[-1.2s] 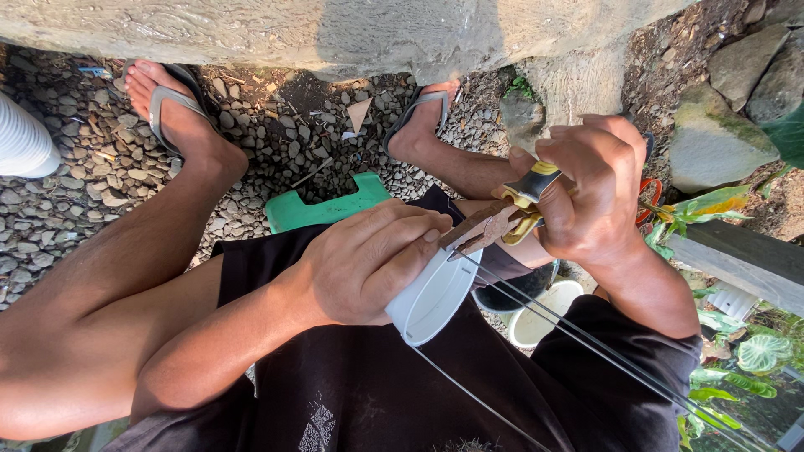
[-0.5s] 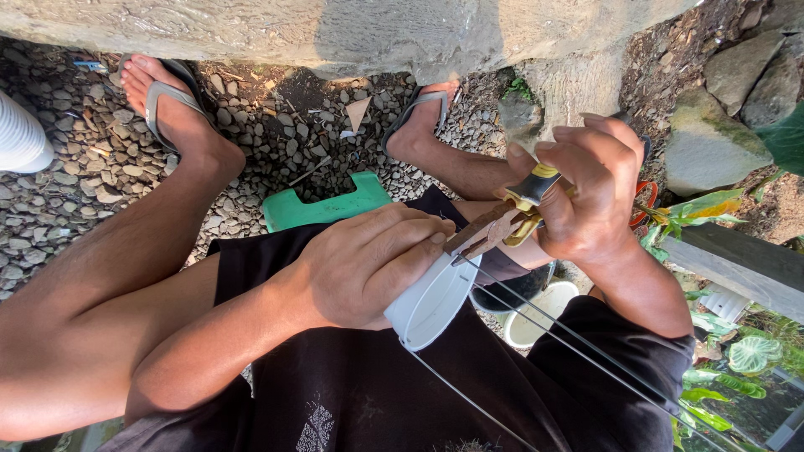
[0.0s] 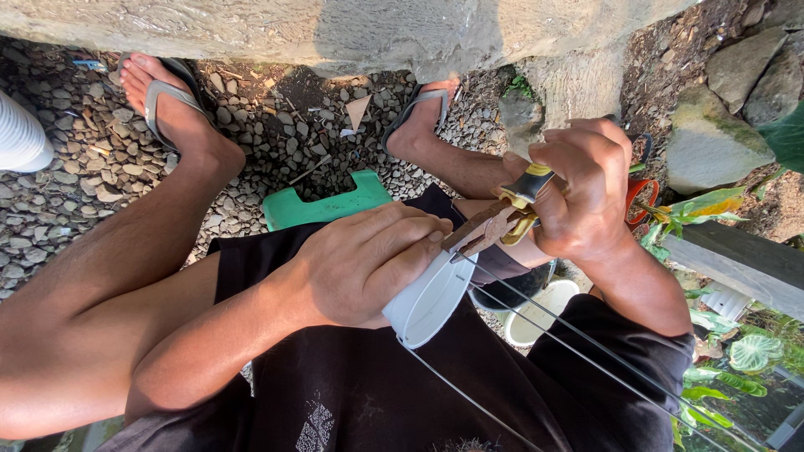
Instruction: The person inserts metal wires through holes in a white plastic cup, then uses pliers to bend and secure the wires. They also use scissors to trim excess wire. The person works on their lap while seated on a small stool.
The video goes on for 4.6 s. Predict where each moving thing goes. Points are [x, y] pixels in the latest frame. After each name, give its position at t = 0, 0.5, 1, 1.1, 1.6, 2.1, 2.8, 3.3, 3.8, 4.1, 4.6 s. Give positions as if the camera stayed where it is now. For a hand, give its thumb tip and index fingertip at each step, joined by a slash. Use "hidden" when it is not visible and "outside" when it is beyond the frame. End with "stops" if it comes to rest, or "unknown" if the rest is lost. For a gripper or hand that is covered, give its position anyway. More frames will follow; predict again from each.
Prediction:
white plastic cup with wire hanger: [427, 296] [426, 295] [425, 270] [426, 262] [405, 204] [380, 199] [391, 156] [347, 136] [339, 99] [336, 72] [338, 76]
rusty pliers with yellow-black handles: [505, 213] [504, 211] [514, 184] [533, 167] [526, 80] [514, 69] [635, 74] [671, 95] outside outside outside
left hand: [438, 277]/[437, 241] [434, 277]/[438, 240] [440, 261]/[426, 215] [440, 255]/[424, 208] [406, 269]/[407, 153] [361, 261]/[388, 124] [404, 232]/[398, 9] [230, 142]/[398, 41] [357, 197]/outside [369, 169]/outside [367, 158]/outside
right hand: [505, 171]/[516, 158] [512, 195]/[532, 174] [492, 153]/[516, 145] [490, 152]/[509, 143] [462, 149]/[450, 136] [444, 132]/[437, 128] [532, 99]/[531, 79] [524, 178]/[529, 163] [496, 75]/[496, 56] [471, 18]/[462, 15] [431, 28]/[433, 19]

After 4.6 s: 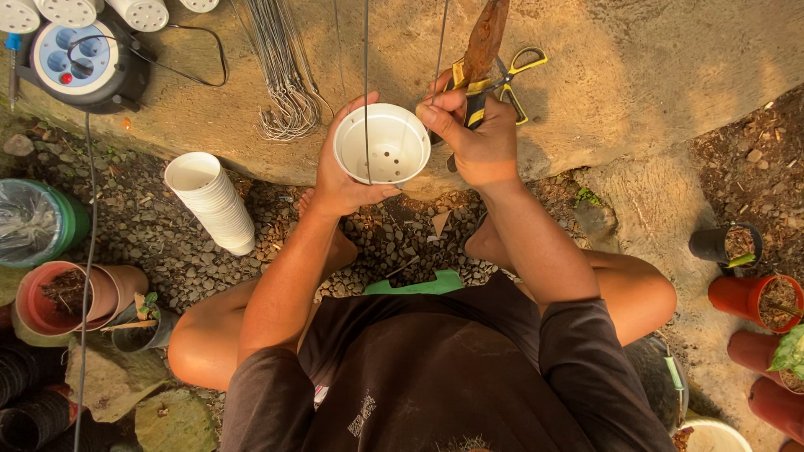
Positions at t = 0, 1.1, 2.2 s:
rusty pliers with yellow-black handles: [475, 78] [433, 82] [452, 97]
left hand: [395, 186]/[365, 94] [376, 143]/[348, 92] [409, 153]/[359, 104]
right hand: [427, 115]/[429, 112] [409, 73]/[426, 79] outside

